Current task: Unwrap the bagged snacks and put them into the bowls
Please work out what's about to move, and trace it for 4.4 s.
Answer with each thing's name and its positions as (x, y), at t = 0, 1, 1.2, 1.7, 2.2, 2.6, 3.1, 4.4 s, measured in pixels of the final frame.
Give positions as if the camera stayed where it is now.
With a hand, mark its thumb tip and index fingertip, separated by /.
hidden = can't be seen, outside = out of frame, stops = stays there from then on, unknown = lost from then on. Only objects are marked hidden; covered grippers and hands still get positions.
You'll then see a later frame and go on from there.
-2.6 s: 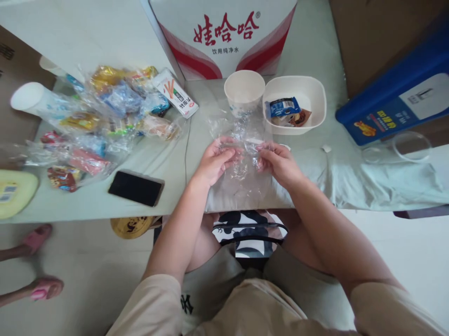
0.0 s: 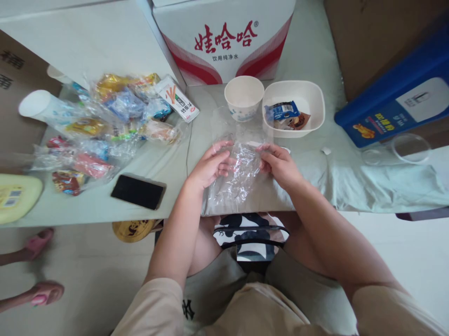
clear plastic bag: (237, 166) (244, 164) (242, 154) (234, 166) (243, 164) (244, 157) (247, 160) (241, 157)
left hand: (233, 151)/(232, 145) (217, 145)/(228, 161) (219, 145)/(227, 159) (218, 145)/(213, 151) (230, 159)/(226, 139) (234, 156)/(230, 154) (222, 151)/(222, 148) (213, 145)/(208, 143)

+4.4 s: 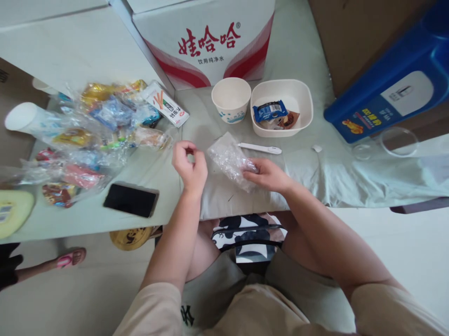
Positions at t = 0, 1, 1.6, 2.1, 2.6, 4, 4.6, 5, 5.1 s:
clear plastic bag: (232, 161) (222, 135) (280, 62) (254, 80) (232, 96) stops
clear plastic bag: (165, 103) (165, 103) (165, 103) (168, 107) (170, 111) (238, 167) (234, 175) (235, 168) (216, 164)
white snack packet with orange sticks printed on it: (166, 104) (166, 104) (166, 104) (166, 104) (172, 113) (230, 170) (234, 178) (225, 169) (218, 160)
white utility knife: (260, 147) (260, 147) (260, 147) (260, 147) (260, 147) (289, 138) (249, 168) (308, 138) (287, 137)
left hand: (202, 150)/(196, 149) (215, 140)/(206, 142) (263, 76)/(257, 76) unknown
right hand: (243, 176)/(247, 177) (238, 168)/(234, 171) (245, 169)/(237, 173) (234, 174)/(227, 178) (232, 182)/(228, 186) (285, 139)/(279, 154) (241, 179)/(250, 182) (270, 152)/(281, 159) (262, 157)/(272, 159)

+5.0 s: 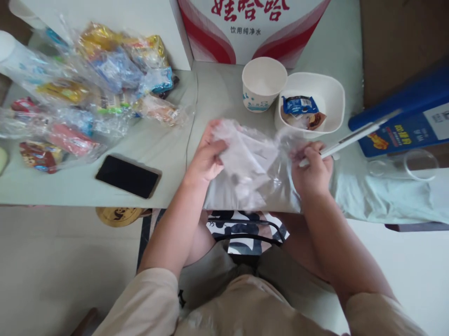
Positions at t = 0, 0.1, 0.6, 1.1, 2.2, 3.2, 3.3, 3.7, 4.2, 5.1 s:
clear plastic bag: (254, 161) (235, 153) (268, 157) (258, 156) (266, 160) (259, 152) (259, 152) (259, 152) (255, 155) (250, 155)
white snack packet with orange sticks printed on it: (244, 161) (237, 149) (260, 157) (252, 156) (259, 163) (256, 152) (256, 153) stops
white utility knife: (344, 143) (319, 138) (311, 143) (268, 167) (289, 151) (287, 154) (295, 154) (294, 151) (281, 147) (304, 176)
left hand: (235, 141)/(232, 130) (233, 136)/(225, 119) (251, 142)/(239, 130) (251, 151)/(245, 136) (250, 159)/(257, 147) (250, 148)/(250, 147) (250, 149)/(250, 147) (249, 149)/(248, 147) (248, 152)/(250, 150) (246, 152)/(247, 149)
right hand: (296, 151)/(304, 161) (286, 154)/(294, 158) (274, 167)/(284, 166) (263, 166)/(270, 171) (265, 164)/(276, 173) (295, 161)/(279, 152) (300, 161)/(287, 146) (294, 147)/(291, 146) (278, 146)/(280, 145) (299, 170)/(298, 171)

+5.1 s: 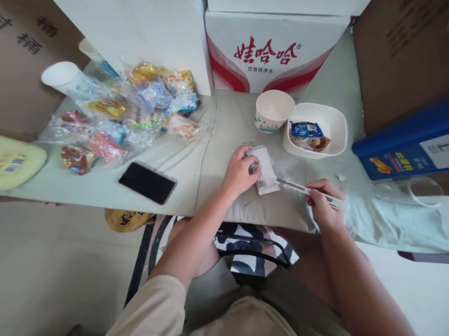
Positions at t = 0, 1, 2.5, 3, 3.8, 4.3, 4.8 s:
clear plastic bag: (263, 170) (264, 176) (240, 179) (240, 200) (234, 180) (245, 178) (254, 176)
white snack packet with orange sticks printed on it: (264, 170) (264, 182) (256, 167) (257, 166) (398, 126) (318, 108) (315, 120)
white utility knife: (312, 193) (301, 159) stops
left hand: (257, 166)/(258, 164) (250, 167)/(250, 159) (229, 150)/(227, 157) (235, 156)/(227, 166) (230, 148)/(224, 154) (242, 150)/(236, 155) (252, 152)/(242, 156)
right hand: (308, 187)/(306, 188) (289, 187)/(286, 179) (247, 187)/(248, 169) (258, 176)/(253, 164) (418, 128)/outside (323, 112)/(321, 100) (314, 120)/(308, 109)

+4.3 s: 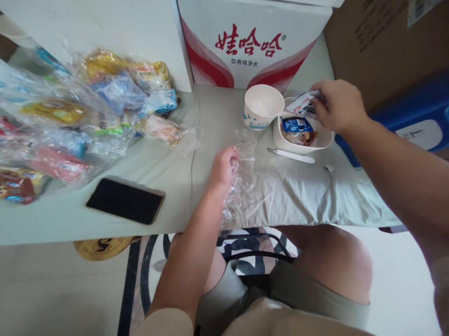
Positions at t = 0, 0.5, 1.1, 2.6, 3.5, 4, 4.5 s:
clear plastic bag: (244, 182) (253, 178) (265, 217) (265, 160) (264, 165) (261, 169) (256, 168)
white snack packet with orange sticks printed on it: (303, 103) (301, 114) stops
left hand: (237, 152)/(232, 159) (248, 153)/(239, 159) (284, 188)/(261, 198) (238, 156)/(231, 152) (232, 158)/(229, 153) (238, 163)/(235, 158) (227, 153)/(223, 151)
right hand: (312, 106)/(309, 95) (305, 115)/(300, 104) (278, 196)/(270, 175) (312, 154)/(309, 159) (303, 160)/(303, 162) (291, 169)/(289, 170) (291, 170)/(290, 170)

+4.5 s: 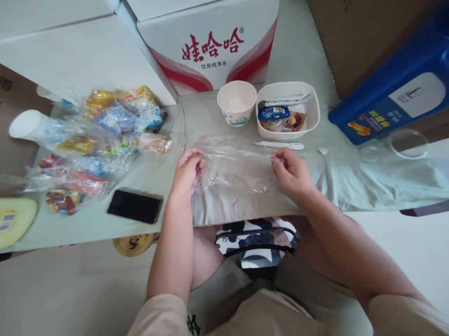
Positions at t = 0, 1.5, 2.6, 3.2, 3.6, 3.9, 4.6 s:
clear plastic bag: (235, 165) (240, 157) (241, 162) (241, 160) (248, 169) (249, 186) (243, 175)
left hand: (205, 155)/(201, 155) (191, 151)/(197, 161) (200, 154)/(200, 160) (204, 157)/(203, 159) (216, 170)/(208, 157) (206, 177)/(208, 160) (228, 171)/(245, 161)
right hand: (271, 161)/(271, 162) (280, 149)/(283, 166) (279, 150)/(278, 168) (279, 148)/(279, 165) (284, 145)/(289, 159) (292, 146)/(280, 147) (247, 168)/(247, 169)

